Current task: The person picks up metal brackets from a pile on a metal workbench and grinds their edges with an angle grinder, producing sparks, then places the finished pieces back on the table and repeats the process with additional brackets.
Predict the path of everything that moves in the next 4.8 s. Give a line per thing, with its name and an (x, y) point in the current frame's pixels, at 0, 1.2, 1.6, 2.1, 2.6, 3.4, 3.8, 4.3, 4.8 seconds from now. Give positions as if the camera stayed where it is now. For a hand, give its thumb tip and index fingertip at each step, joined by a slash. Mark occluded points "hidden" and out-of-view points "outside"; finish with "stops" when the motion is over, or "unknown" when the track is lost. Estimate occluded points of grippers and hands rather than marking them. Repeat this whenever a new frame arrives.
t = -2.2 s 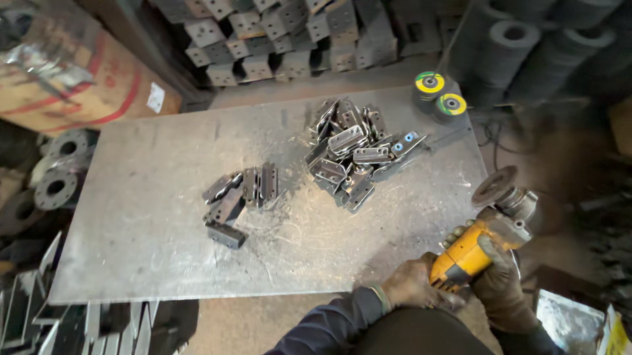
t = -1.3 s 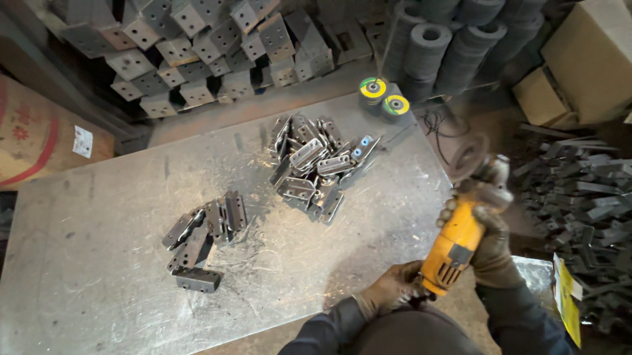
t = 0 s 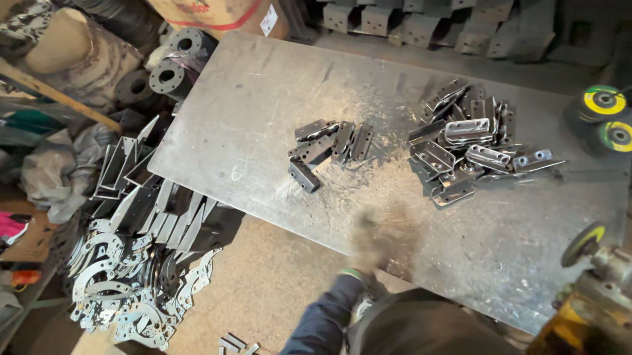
yellow angle grinder: (595, 301) (570, 320) (574, 314) (582, 327) (575, 334) (521, 340) (487, 324) (454, 301) (463, 307)
steel angle bracket with holes: (304, 177) (379, 216) (385, 218) (395, 223) (403, 284) (420, 284) stops
left hand: (388, 229)/(373, 203) (362, 215)/(361, 216) (382, 229)/(367, 222) (391, 238)/(384, 233) (387, 295)/(388, 285) (404, 285)/(406, 276) (408, 287)/(410, 286) (407, 288)/(411, 280) (409, 290)/(415, 287)
right hand: (544, 274)/(558, 241) (551, 321)/(558, 301) (555, 319)/(559, 295) (556, 326)/(568, 306) (548, 339)/(556, 317) (492, 344)/(511, 323) (461, 329)/(497, 309) (434, 318)/(474, 289) (443, 318)/(478, 296)

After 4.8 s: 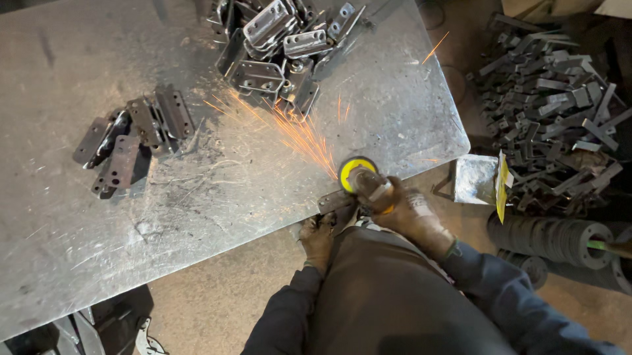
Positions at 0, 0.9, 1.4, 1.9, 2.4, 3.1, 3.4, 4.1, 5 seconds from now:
yellow angle grinder: (377, 194) (346, 194) (343, 206) (339, 202) (398, 183) (360, 186) (354, 202) (375, 195) (412, 193)
steel angle bracket with holes: (336, 201) (330, 209) (328, 220) (326, 216) (340, 197) (336, 202) (330, 215) (333, 200) (336, 199)
right hand: (370, 218)/(381, 176) (349, 218)/(348, 182) (350, 230)/(345, 192) (347, 220)/(345, 184) (390, 211)/(406, 167) (363, 211)/(369, 169) (362, 228)/(363, 190) (379, 222)/(388, 177) (408, 221)/(410, 185)

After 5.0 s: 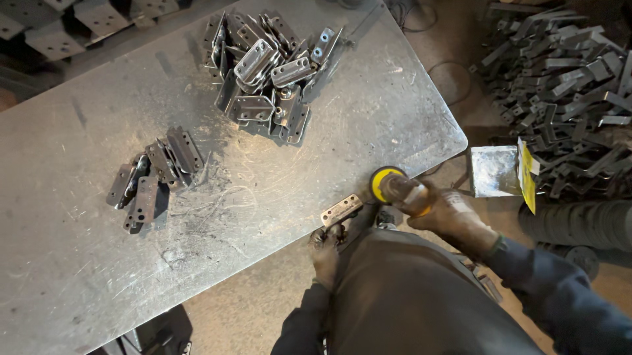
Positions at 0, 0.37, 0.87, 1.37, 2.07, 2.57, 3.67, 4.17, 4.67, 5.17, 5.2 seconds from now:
yellow angle grinder: (410, 195) (427, 198) (442, 197) (431, 196) (372, 201) (380, 190) (393, 204) (367, 189) (374, 191) (386, 204) (386, 204)
steel angle bracket with holes: (342, 210) (316, 207) (316, 196) (333, 221) (336, 216) stops
left hand: (334, 225)/(334, 220) (318, 231)/(314, 222) (305, 203)/(286, 179) (334, 234)/(327, 224) (330, 222)/(328, 219) stops
right hand: (409, 223)/(408, 188) (422, 224)/(431, 189) (433, 225)/(441, 195) (424, 223)/(432, 192) (382, 227)/(378, 182) (385, 218)/(387, 174) (399, 231)/(400, 189) (376, 213)/(371, 174) (382, 215)/(380, 174) (397, 229)/(391, 200) (398, 231)/(389, 201)

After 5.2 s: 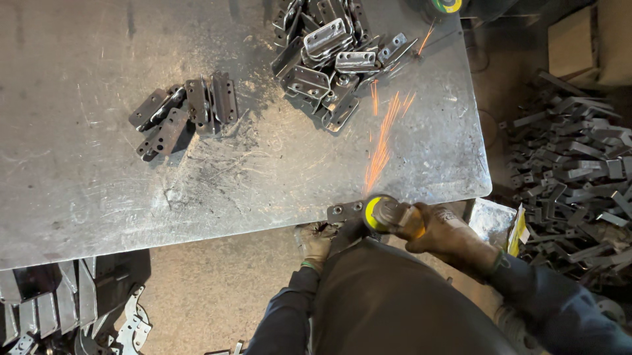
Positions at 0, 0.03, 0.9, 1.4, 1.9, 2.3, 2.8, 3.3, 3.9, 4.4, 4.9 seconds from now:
yellow angle grinder: (403, 220) (402, 220) (398, 223) (411, 204) (351, 195) (331, 211) (334, 190) (329, 214) (334, 198) (352, 194) (357, 190)
steel angle bracket with holes: (347, 210) (346, 210) (346, 213) (346, 210) (337, 210) (335, 221) (344, 207) (341, 221) (345, 209) stops
right hand: (407, 247)/(407, 218) (408, 249)/(405, 218) (403, 253)/(399, 212) (409, 236)/(399, 203) (367, 218)/(354, 176) (349, 240)/(325, 193) (350, 213)/(323, 173) (348, 244)/(317, 199) (348, 225)/(319, 181) (367, 221)/(348, 175) (369, 214)/(356, 169)

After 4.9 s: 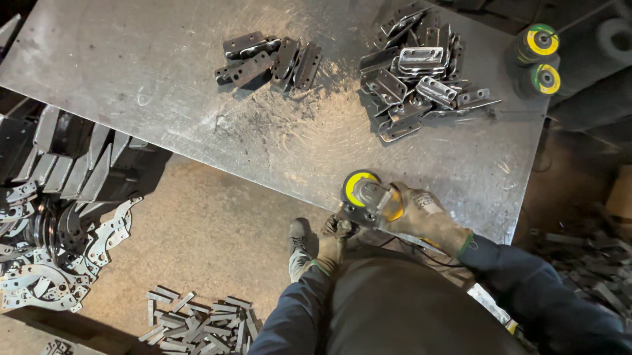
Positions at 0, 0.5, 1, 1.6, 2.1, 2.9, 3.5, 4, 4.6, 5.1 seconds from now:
yellow angle grinder: (380, 199) (398, 197) (448, 219) (448, 248) (443, 272) (453, 275) (483, 273) (490, 261) (480, 266) (482, 264)
steel angle bracket with holes: (358, 215) (357, 218) (350, 211) (362, 209) (387, 224) (389, 226) (386, 235) (397, 246) (382, 236) (371, 234)
left hand: (349, 215)/(350, 205) (349, 219)/(352, 216) (342, 221)/(340, 210) (357, 226)/(360, 215) (366, 248)/(382, 221) (367, 252)/(382, 231) (364, 259)/(379, 242) (379, 252)/(380, 245) (370, 226)/(380, 222) (358, 225)/(367, 220)
right hand: (380, 225)/(389, 181) (380, 223)/(393, 174) (434, 244)/(441, 209) (433, 275)/(440, 243) (431, 302)/(434, 261) (441, 302)/(439, 257) (469, 295)/(459, 252) (470, 280)/(470, 244) (461, 287)/(461, 257) (461, 285)/(463, 255)

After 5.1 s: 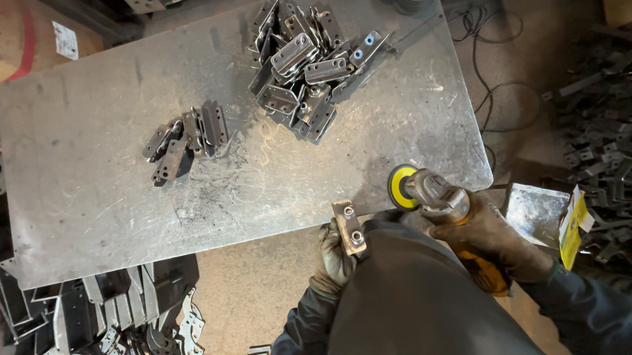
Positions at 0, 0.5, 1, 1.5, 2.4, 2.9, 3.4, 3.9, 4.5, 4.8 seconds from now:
yellow angle grinder: (444, 202) (435, 201) (436, 200) (426, 215) (412, 206) (413, 205) (428, 199) (438, 197) (411, 206) (422, 203)
steel angle bracket with holes: (350, 227) (347, 226) (354, 219) (356, 198) (363, 218) (364, 223) (373, 215) (377, 214) (367, 221) (369, 220)
left hand: (334, 226)/(339, 217) (335, 216)/(348, 222) (340, 214)/(348, 211) (356, 216)/(357, 206) (349, 209)/(366, 204) (353, 214)/(359, 213) (366, 232)/(370, 213) (367, 239)/(373, 219) (350, 210)/(370, 205) (355, 221)/(365, 211)
right hand: (432, 234)/(428, 201) (427, 232)/(426, 194) (426, 228)/(421, 193) (429, 246)/(406, 203) (412, 232)/(416, 179) (405, 232)/(418, 177) (420, 232)/(416, 192) (435, 227)/(417, 197) (412, 236)/(417, 186) (418, 233)/(425, 181)

